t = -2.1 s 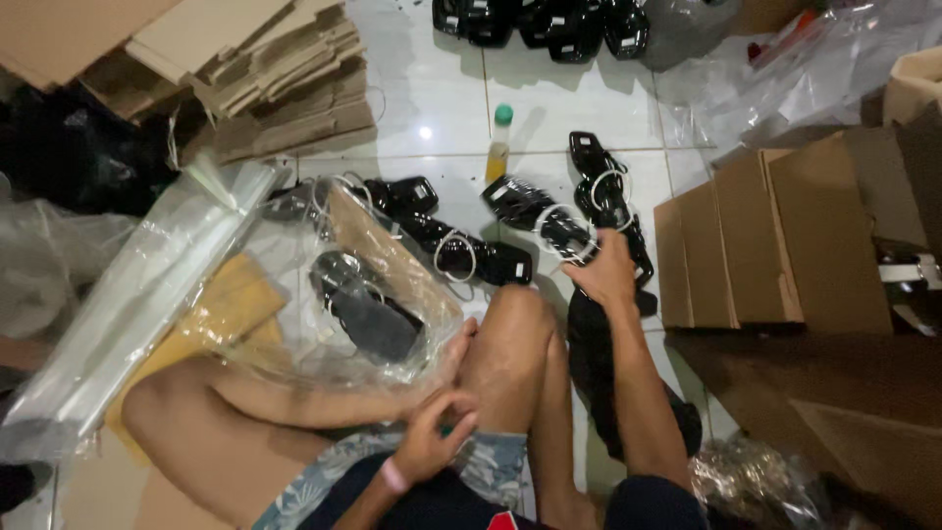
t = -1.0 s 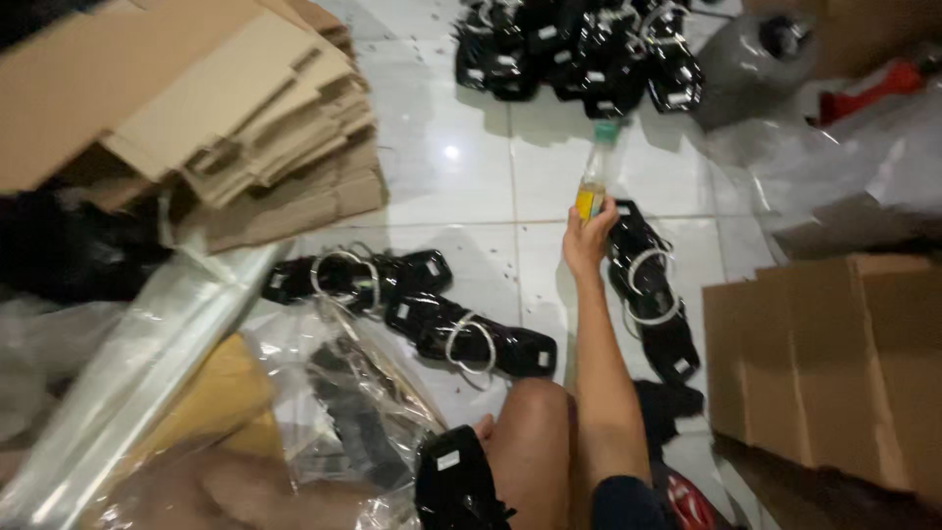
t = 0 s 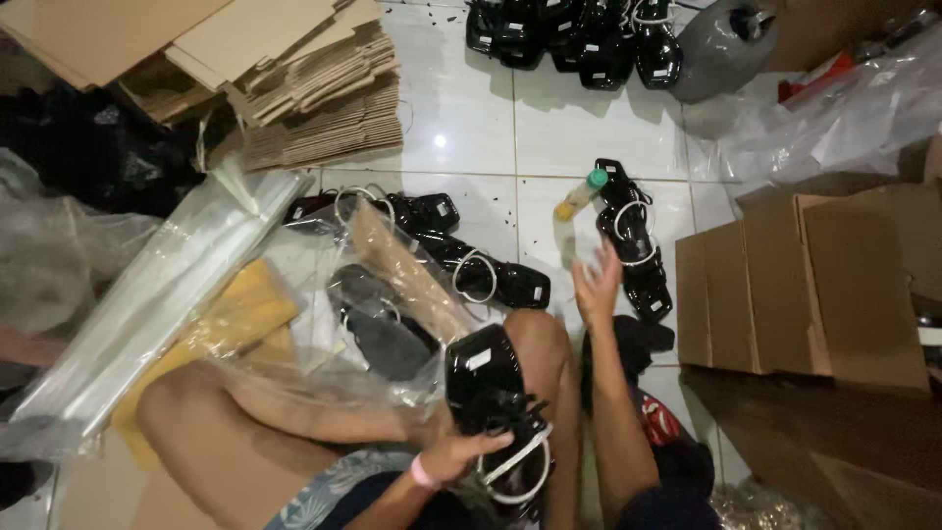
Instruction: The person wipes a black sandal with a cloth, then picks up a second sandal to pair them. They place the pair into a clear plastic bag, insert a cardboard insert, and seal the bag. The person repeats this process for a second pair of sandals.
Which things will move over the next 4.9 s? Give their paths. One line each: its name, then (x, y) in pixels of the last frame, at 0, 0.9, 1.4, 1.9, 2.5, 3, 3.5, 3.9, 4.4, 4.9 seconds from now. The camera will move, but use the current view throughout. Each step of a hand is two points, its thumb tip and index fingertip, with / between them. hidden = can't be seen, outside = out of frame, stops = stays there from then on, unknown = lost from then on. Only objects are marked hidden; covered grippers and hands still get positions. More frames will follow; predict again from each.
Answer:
black sandal with white strap: (497, 415) (413, 402) (409, 383) (484, 483) (314, 329) (339, 361) (358, 364) (337, 353) (345, 359) (372, 344)
black sandal with white strap: (503, 427) (549, 357) (432, 419) (495, 443) (351, 310) (359, 342) (377, 345) (367, 336) (375, 358) (403, 344)
clear plastic bag with cardboard insert: (361, 317) (361, 317) (361, 317) (361, 317) (377, 347) (358, 337) (367, 346) (410, 303) (434, 316) (450, 316)
left hand: (507, 437)/(509, 385) (403, 422)/(417, 364) (421, 409)/(459, 381) (421, 489)/(458, 404) (258, 381)/(241, 374) (216, 344)/(215, 336) (247, 365)/(231, 351) (238, 305)/(263, 284) (334, 265)/(357, 260) (355, 243)/(374, 246)
right hand: (573, 269)/(600, 247) (528, 466)/(572, 395) (422, 500)/(448, 423) (450, 506)/(511, 414) (338, 372)/(365, 309) (376, 386)/(361, 336) (364, 373)/(382, 310) (357, 382)/(380, 313) (409, 381)/(408, 350) (440, 381)/(446, 367)

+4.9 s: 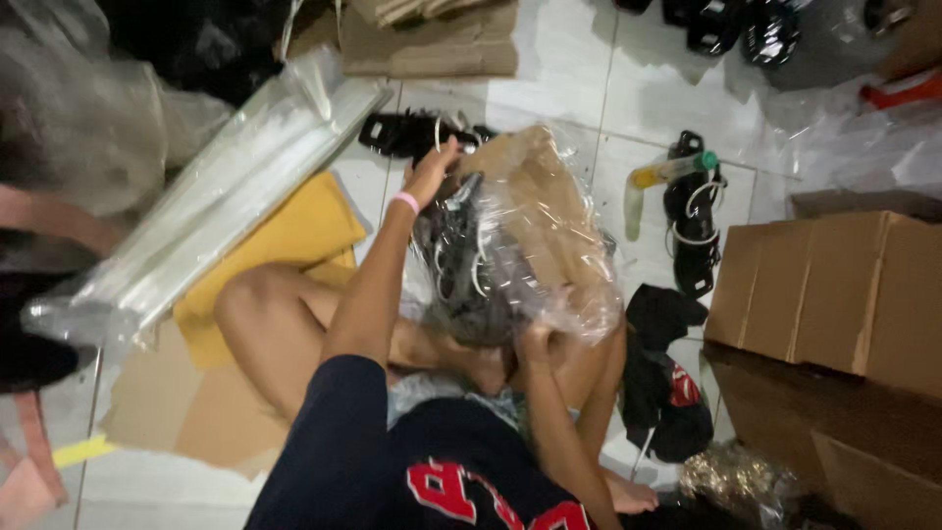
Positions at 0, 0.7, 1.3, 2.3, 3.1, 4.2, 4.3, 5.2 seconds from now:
black sandal with white strap: (483, 253) (469, 251) (470, 250) (453, 255) stops
clear plastic bag with cardboard insert: (515, 238) (445, 252) (444, 248) (440, 263) (470, 270) (440, 246) stops
left hand: (455, 139)/(464, 147) (416, 162)/(436, 149) (426, 132)/(449, 136) (436, 162)/(442, 153) (354, 181)/(359, 115) (548, 346)/(552, 306) (553, 352)/(559, 310) (544, 369)/(562, 344)
right hand: (505, 298)/(512, 286) (493, 312)/(504, 297) (486, 327)/(497, 309) (509, 314)/(509, 298) (530, 282)/(511, 267) (631, 244)/(641, 233) (667, 247)/(685, 235) (580, 254)/(561, 221)

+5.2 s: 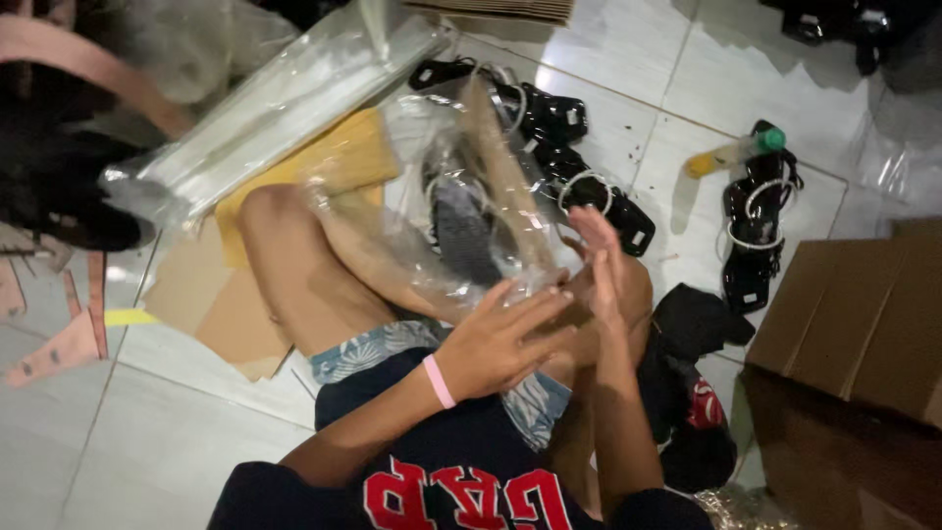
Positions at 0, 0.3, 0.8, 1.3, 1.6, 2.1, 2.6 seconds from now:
clear plastic bag with cardboard insert: (442, 199) (459, 222) (517, 220) (498, 234) (493, 238) (513, 225) (513, 225)
black sandal with white strap: (593, 197) (593, 197) (593, 197) (593, 197) (593, 197) (624, 208) (748, 235)
left hand: (542, 361)/(564, 338) (422, 318)/(383, 293) (598, 317)/(581, 247) (492, 309)/(467, 263) (428, 305)/(426, 287) (402, 331)/(350, 303) (654, 388)/(645, 345)
right hand: (608, 251)/(596, 215) (598, 284)/(574, 220) (617, 282)/(600, 249) (557, 304)/(571, 269) (635, 248)/(621, 228) (627, 247)/(650, 198) (734, 313)/(820, 272)

